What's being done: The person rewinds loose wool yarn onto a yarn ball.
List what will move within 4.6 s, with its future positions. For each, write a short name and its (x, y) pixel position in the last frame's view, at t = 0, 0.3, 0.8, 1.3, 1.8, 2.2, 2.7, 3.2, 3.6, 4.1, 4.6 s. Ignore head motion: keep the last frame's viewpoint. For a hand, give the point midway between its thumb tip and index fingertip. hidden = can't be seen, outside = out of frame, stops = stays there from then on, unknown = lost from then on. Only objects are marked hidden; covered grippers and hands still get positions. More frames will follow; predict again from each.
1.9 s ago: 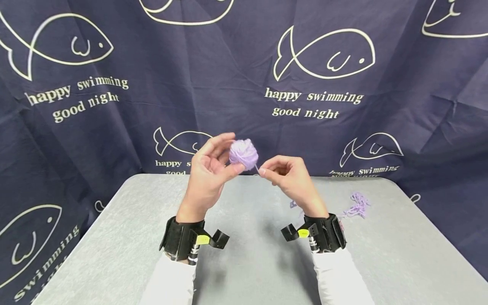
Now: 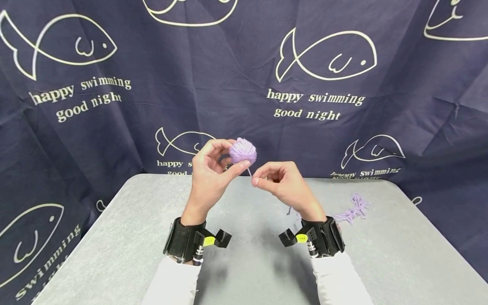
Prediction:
lavender yarn ball with loose tail: (243, 152) (240, 155) (255, 195) (254, 183) (232, 146) (233, 151) (256, 195) (257, 178) (239, 149) (238, 160) (247, 200)
left hand: (238, 158) (238, 158) (255, 198) (248, 187) (225, 150) (234, 152) (256, 198) (250, 184) (235, 150) (240, 161) (247, 204)
right hand: (250, 181) (255, 178) (277, 158) (273, 158) (255, 179) (256, 179) (287, 152) (273, 157) (252, 175) (267, 169) (296, 151)

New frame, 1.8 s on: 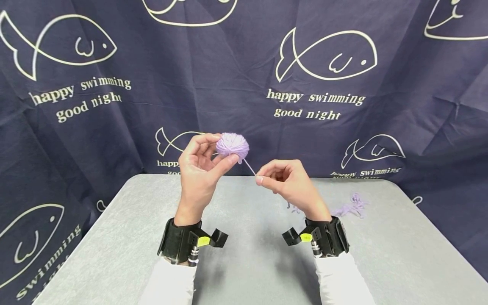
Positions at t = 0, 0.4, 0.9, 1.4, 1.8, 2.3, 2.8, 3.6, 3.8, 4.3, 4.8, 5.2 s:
lavender yarn ball with loose tail: (233, 147) (234, 151) (256, 195) (257, 178) (239, 149) (238, 160) (247, 200) (211, 157) (226, 166) (237, 177) (242, 184) (248, 190)
left hand: (225, 151) (235, 152) (256, 198) (250, 185) (235, 151) (240, 161) (247, 204) (204, 152) (221, 162) (239, 176) (244, 181) (248, 186)
right hand: (255, 180) (256, 180) (287, 152) (274, 157) (252, 176) (267, 169) (296, 151) (325, 193) (301, 185) (252, 176) (269, 166) (272, 162)

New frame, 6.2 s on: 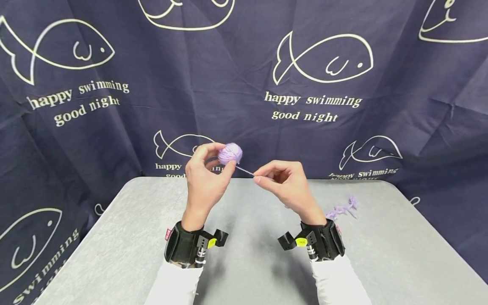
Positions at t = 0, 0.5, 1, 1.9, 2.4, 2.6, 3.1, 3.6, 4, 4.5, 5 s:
lavender yarn ball with loose tail: (230, 154) (253, 205) (257, 183) (242, 183) (261, 213) (261, 197) (234, 154) (242, 184) (256, 211) (247, 163) (234, 156)
left hand: (228, 155) (249, 205) (248, 185) (239, 186) (254, 212) (252, 196) (228, 157) (239, 187) (250, 212) (238, 168) (230, 160)
right hand: (253, 178) (279, 160) (260, 172) (267, 170) (276, 159) (262, 169) (246, 189) (268, 168) (284, 155) (253, 179) (250, 185)

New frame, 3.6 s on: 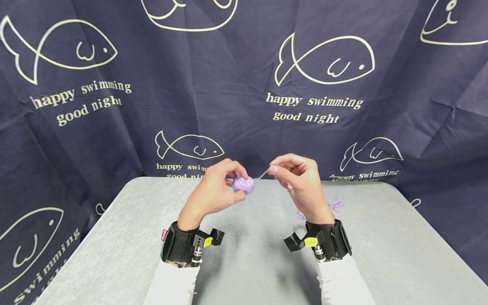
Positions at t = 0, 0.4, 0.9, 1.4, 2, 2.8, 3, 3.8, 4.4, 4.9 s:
lavender yarn ball with loose tail: (243, 185) (258, 212) (249, 164) (236, 156) (259, 200) (239, 154) (237, 161) (261, 216) (242, 156) (240, 174)
left hand: (241, 188) (251, 212) (240, 168) (232, 160) (252, 202) (232, 159) (232, 165) (253, 216) (235, 164) (236, 177)
right hand: (269, 168) (286, 156) (255, 180) (252, 186) (283, 158) (251, 185) (254, 183) (289, 153) (251, 188) (261, 174)

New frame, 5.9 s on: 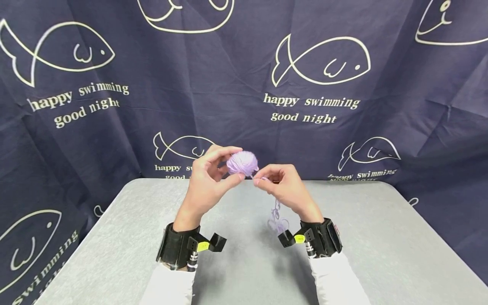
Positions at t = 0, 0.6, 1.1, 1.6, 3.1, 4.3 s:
lavender yarn ball with loose tail: (242, 164) (242, 175) (258, 203) (248, 161) (255, 208) (239, 186)
left hand: (240, 166) (243, 179) (255, 205) (242, 165) (250, 210) (238, 188)
right hand: (253, 182) (258, 175) (277, 158) (257, 172) (283, 154) (266, 161)

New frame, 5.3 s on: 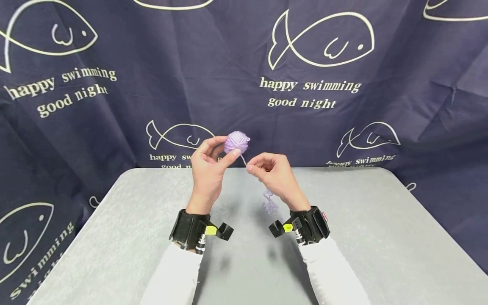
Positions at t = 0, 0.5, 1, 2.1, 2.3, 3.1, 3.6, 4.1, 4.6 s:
lavender yarn ball with loose tail: (236, 143) (237, 168) (246, 193) (189, 135) (194, 137) (228, 148) (229, 144) (228, 143) (236, 157)
left hand: (230, 146) (235, 170) (242, 193) (184, 134) (188, 136) (222, 149) (224, 140) (224, 141) (235, 158)
right hand: (246, 167) (248, 164) (269, 149) (304, 180) (322, 189) (248, 169) (243, 166) (241, 172) (255, 163)

